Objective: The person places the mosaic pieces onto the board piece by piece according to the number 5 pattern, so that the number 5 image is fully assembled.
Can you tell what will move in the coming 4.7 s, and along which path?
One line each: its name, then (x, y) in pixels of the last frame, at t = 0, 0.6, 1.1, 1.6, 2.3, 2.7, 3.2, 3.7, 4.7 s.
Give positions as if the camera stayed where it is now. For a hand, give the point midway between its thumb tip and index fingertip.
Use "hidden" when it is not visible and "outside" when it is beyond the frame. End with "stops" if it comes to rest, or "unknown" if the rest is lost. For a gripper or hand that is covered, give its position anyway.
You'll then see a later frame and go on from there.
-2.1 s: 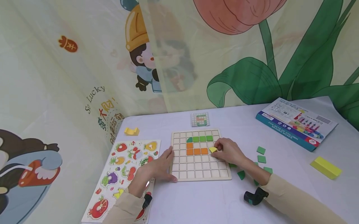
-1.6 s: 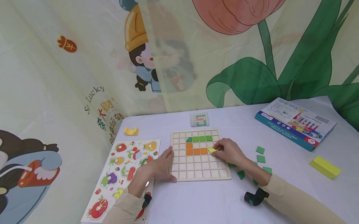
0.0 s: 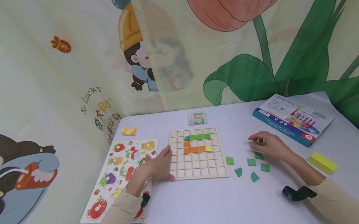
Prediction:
green square mosaic piece: hidden (258, 147) (243, 144) (211, 154) stops
green square mosaic piece: (259, 156) (259, 156) (259, 156) (259, 156) (259, 156) (259, 155) (258, 155) (259, 155) (212, 161)
right hand: (248, 144) (260, 148) (245, 145) (212, 154) (212, 155) (233, 148) (258, 156) (257, 156) (211, 163)

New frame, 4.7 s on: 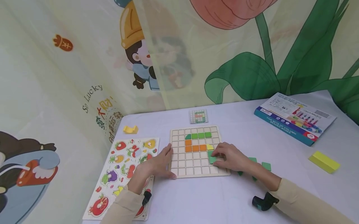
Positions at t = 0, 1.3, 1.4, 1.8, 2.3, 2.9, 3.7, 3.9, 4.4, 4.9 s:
green quarter-circle mosaic piece: (255, 178) (255, 178) (255, 178) (255, 178) (255, 176) (250, 169) (229, 156) (227, 156) (226, 155) (224, 158)
right hand: (212, 162) (218, 156) (225, 152) (249, 154) (253, 176) (249, 170) (227, 158) (225, 157) stops

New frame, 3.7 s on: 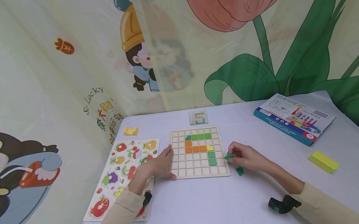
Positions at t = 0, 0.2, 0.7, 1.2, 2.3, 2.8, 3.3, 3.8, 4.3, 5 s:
green quarter-circle mosaic piece: (229, 157) (227, 157) (226, 156) (224, 159) (219, 167) (214, 169) stops
right hand: (227, 158) (224, 158) (223, 157) (222, 158) (218, 169) (213, 172) (213, 171) (214, 171) (232, 156) (254, 163)

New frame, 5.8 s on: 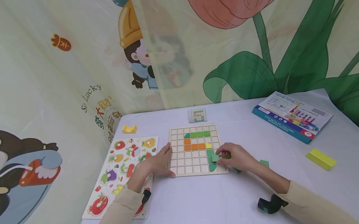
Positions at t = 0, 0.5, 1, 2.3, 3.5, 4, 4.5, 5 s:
green square mosaic piece: (215, 158) (205, 168) stops
green square mosaic piece: (265, 164) (265, 164) (265, 164) (264, 163) (196, 168) stops
right hand: (217, 159) (206, 170) (207, 170) (265, 166) (197, 171) (198, 171) (198, 171) (222, 164)

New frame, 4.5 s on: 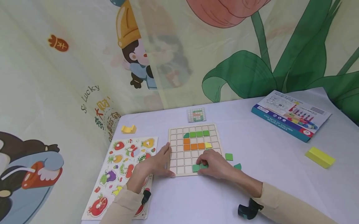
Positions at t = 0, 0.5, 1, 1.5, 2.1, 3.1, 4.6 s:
green quarter-circle mosaic piece: (238, 166) (238, 166) (237, 168) (237, 166) (231, 157) (209, 158) (187, 167)
right hand: (198, 170) (222, 163) (236, 169) (236, 168) (231, 158) (207, 158) (187, 169)

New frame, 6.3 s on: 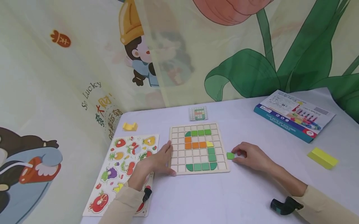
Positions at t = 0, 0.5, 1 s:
light green square mosaic piece: (231, 156) (206, 155) (189, 160)
right hand: (232, 157) (208, 156) (189, 162)

